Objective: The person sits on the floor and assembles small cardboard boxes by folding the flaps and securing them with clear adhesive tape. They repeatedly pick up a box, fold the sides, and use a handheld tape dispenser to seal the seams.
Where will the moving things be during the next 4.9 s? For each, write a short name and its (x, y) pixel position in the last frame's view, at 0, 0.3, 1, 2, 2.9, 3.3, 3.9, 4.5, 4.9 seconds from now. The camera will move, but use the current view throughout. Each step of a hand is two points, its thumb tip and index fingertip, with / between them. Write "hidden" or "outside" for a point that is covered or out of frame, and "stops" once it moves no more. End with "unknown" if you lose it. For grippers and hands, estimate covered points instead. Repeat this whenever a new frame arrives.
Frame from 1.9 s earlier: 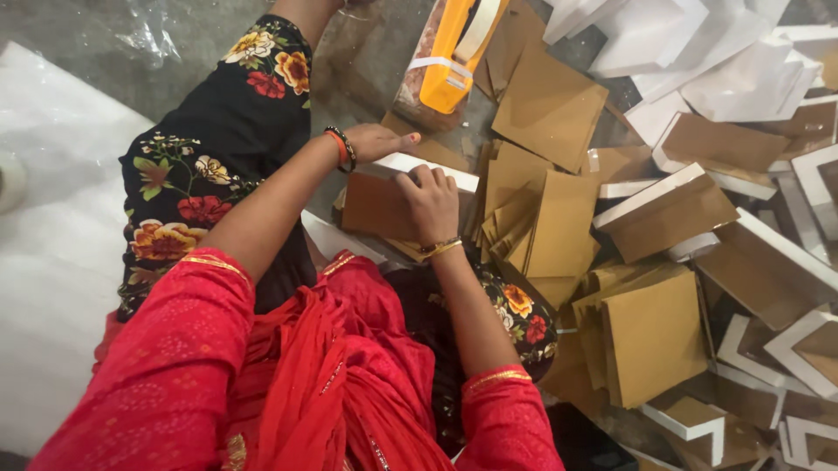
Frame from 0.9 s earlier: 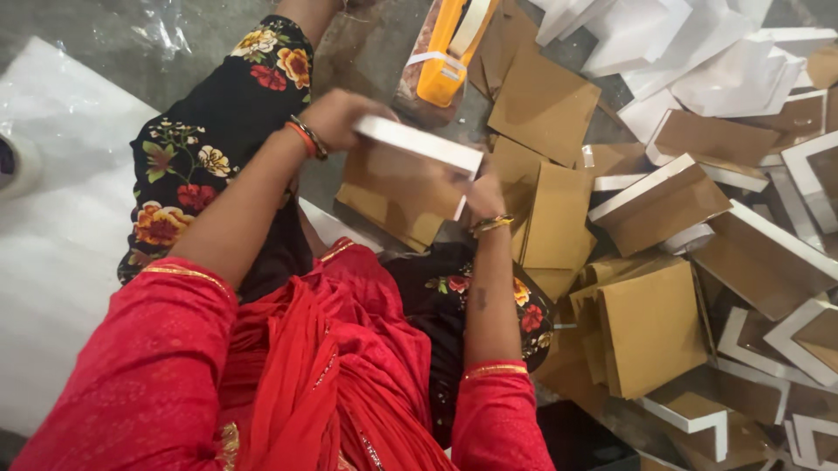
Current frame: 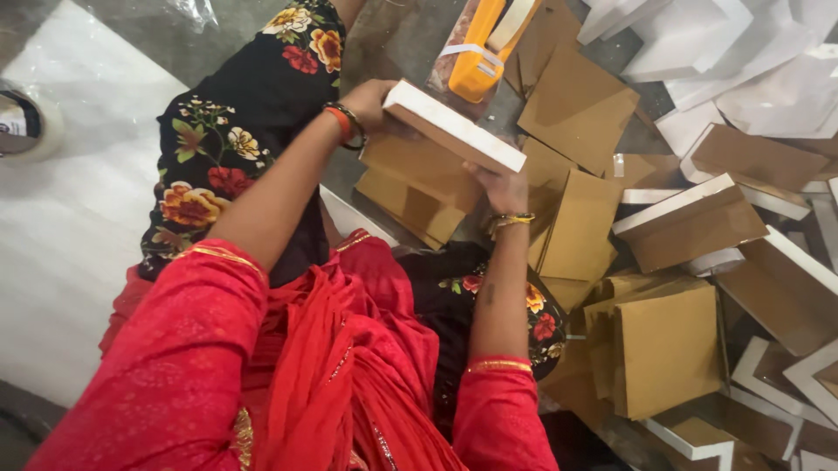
white foam corner piece lined with brown cardboard: (448, 141) (431, 157) (403, 134) (414, 143) (431, 143) (424, 130) (418, 154) (428, 128) (425, 133)
left hand: (411, 138)/(414, 109) (410, 155)/(426, 84) (438, 138)/(456, 124) (435, 140)/(442, 133) (439, 166)/(458, 160) (447, 144)/(455, 100) (427, 170)/(443, 149) (443, 138)/(462, 121) (434, 145)/(457, 126)
right hand: (474, 169)/(482, 155) (468, 166)/(473, 154) (464, 129)/(465, 118) (447, 159)/(471, 141) (484, 158)/(477, 152) (475, 157)/(473, 149) (512, 139)/(499, 142) (470, 154)/(464, 166) (470, 150)/(489, 133)

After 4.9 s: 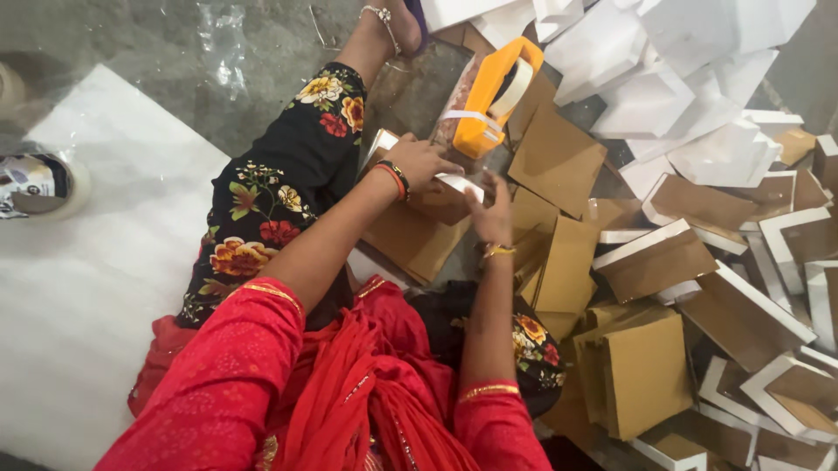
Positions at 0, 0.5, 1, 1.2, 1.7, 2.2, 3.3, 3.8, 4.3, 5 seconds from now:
white foam corner piece lined with brown cardboard: (427, 179) (424, 183) (418, 192) (436, 187) (446, 190) (466, 204) (456, 206) (452, 208) (476, 213) (448, 158)
left hand: (438, 191)/(459, 173) (433, 203)/(458, 186) (416, 220)/(440, 206) (438, 200)/(451, 168) (416, 166)/(446, 119) (443, 185)/(454, 166) (423, 176)/(436, 160) (439, 183)/(453, 177) (456, 206)/(474, 200) (468, 167)/(476, 132)
right hand: (470, 194)/(487, 178) (470, 184)/(465, 180) (450, 206)/(479, 179) (460, 209)/(477, 185) (508, 117)/(504, 121) (459, 205)/(450, 210) (478, 153)/(480, 153) (458, 182)/(471, 170) (482, 228)/(505, 187) (525, 218)/(532, 201)

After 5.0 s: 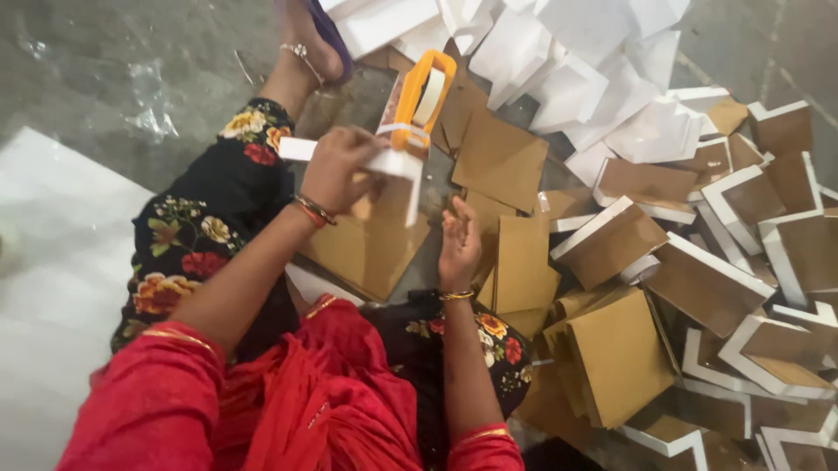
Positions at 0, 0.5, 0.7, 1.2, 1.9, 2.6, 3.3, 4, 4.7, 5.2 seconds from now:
white foam corner piece lined with brown cardboard: (360, 177) (352, 207) (363, 212) (365, 212) (374, 209) (666, 218) hidden hidden hidden hidden
white L-shaped foam corner piece: (570, 94) (570, 94) (570, 94) (570, 94) (570, 94) (570, 94) (570, 94) (376, 255) (359, 248) (363, 250)
left hand: (382, 182)/(382, 149) (397, 215)/(387, 191) (388, 202)/(388, 199) (381, 195)/(388, 198) (391, 233)/(402, 223) (366, 176)/(360, 159) (350, 278)/(382, 225) (350, 210)/(359, 185) (348, 188)/(356, 175) (383, 207)/(357, 205)
right hand: (450, 224)/(457, 207) (417, 139)/(426, 141) (414, 210)/(415, 213) (402, 219)/(432, 201) (424, 222)/(426, 217) (627, 259)/(621, 228) (543, 131)/(576, 116) (400, 254)/(404, 226) (389, 248)/(387, 220) (386, 250)/(391, 224)

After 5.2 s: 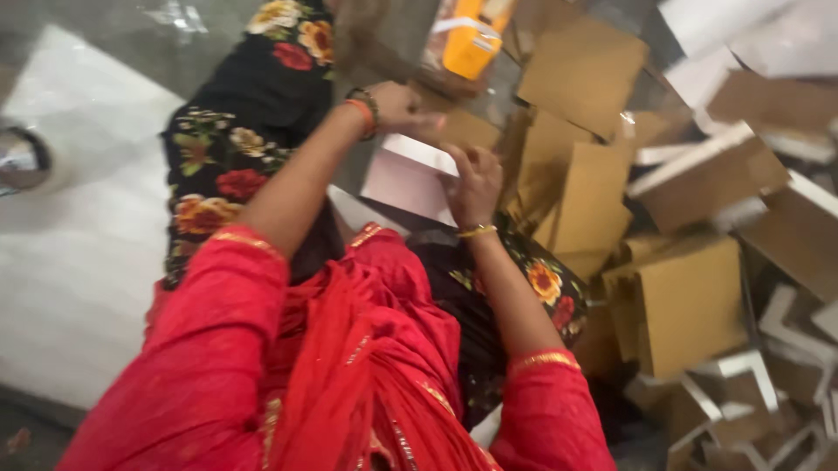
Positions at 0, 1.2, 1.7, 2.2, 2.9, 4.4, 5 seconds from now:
white L-shaped foam corner piece: (412, 174) (434, 160) (432, 160) (423, 161) (403, 159) (443, 118) (445, 122)
folded brown cardboard sheet: (592, 199) (589, 200) (586, 193) (441, 180) (416, 184) (436, 139) (437, 142)
left hand: (438, 126)/(409, 121) (405, 145)/(422, 121) (404, 146)/(418, 120) (400, 141)/(418, 121) (439, 130)/(435, 123) (410, 122)/(406, 53) (395, 137)/(408, 106)
right hand: (438, 176)/(447, 147) (557, 199)/(618, 174) (578, 195)/(650, 169) (452, 179)/(476, 163) (448, 169)/(446, 148) (457, 160)/(466, 142) (466, 167)/(474, 149)

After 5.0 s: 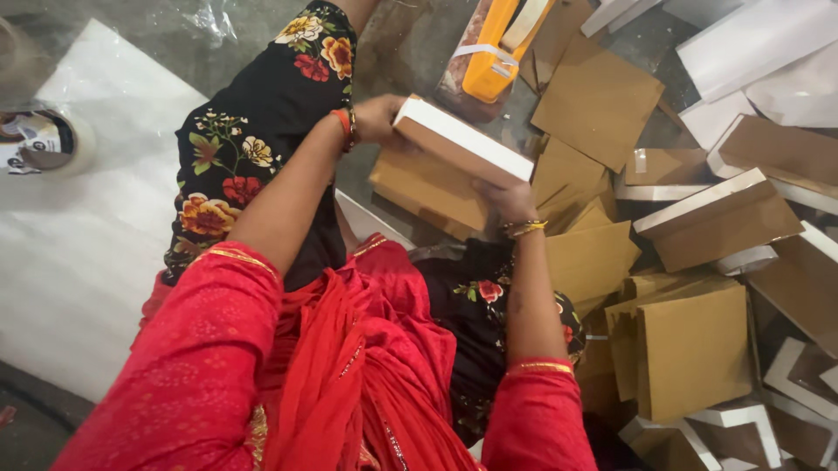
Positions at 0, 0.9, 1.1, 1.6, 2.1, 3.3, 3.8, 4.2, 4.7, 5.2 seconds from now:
white L-shaped foam corner piece: (462, 141) (384, 93) (357, 65) (375, 91) (360, 84) (430, 142) (434, 156) (431, 152) (439, 140) (467, 179)
folded brown cardboard sheet: (453, 160) (381, 141) (370, 126) (381, 140) (380, 142) (416, 172) (419, 178) (415, 176) (423, 173) (447, 187)
roll of clear tape: (47, 140) (47, 140) (47, 140) (47, 140) (47, 140) (31, 126) outside (137, 43) (346, 66) (458, 125)
clear plastic wrapper: hidden hidden hidden hidden hidden (31, 108) outside (71, 33) (212, 66) (321, 115)
left hand: (413, 151)/(428, 123) (453, 138)/(468, 129) (461, 154)/(463, 132) (454, 131)/(462, 128) (457, 143)/(470, 142) (117, 131)/(84, 123) outside (181, 33)/(178, 38) (326, 42)/(339, 11) (462, 127)/(476, 102)
right hand: (478, 186)/(488, 170) (517, 58)/(518, 72) (521, 92)/(515, 102) (471, 162)/(496, 148) (498, 133)/(493, 125) (468, 173)/(467, 163) (459, 172)/(456, 169) (456, 171)/(458, 172) (461, 171)/(460, 173) (539, 135)/(544, 115)

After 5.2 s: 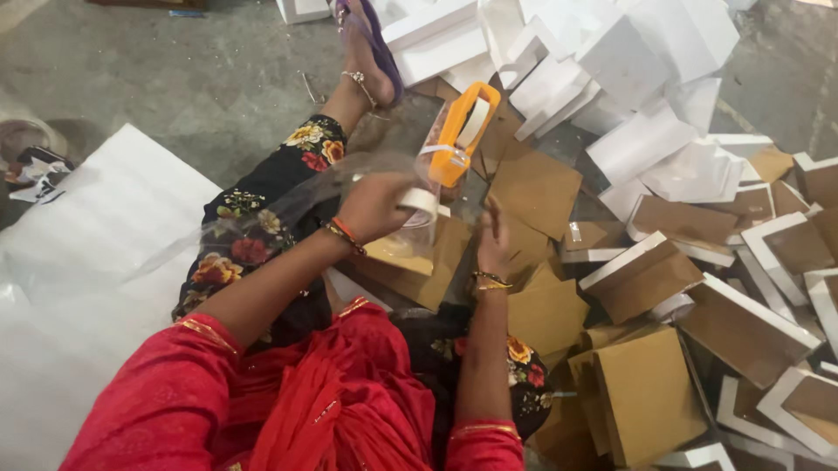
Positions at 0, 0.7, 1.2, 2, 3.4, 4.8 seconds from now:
white L-shaped foam corner piece: (397, 251) (397, 251) (397, 251) (397, 251) (397, 251) (386, 219)
folded brown cardboard sheet: (392, 272) (392, 272) (392, 272) (392, 272) (392, 272) (387, 246)
roll of clear tape: (409, 209) (348, 149) (442, 262) hidden hidden hidden
clear plastic wrapper: (295, 209) (304, 194) (346, 195) (364, 198) stops
left hand: (415, 211)/(424, 191) (346, 143)/(345, 135) (417, 235)/(403, 183) outside (276, 204)/(288, 175) (384, 208)/(396, 204)
right hand: (484, 213)/(487, 197) (354, 269)/(350, 258) (458, 259)/(458, 234) (531, 218)/(518, 207) (453, 217)/(451, 213) (449, 246)/(444, 224)

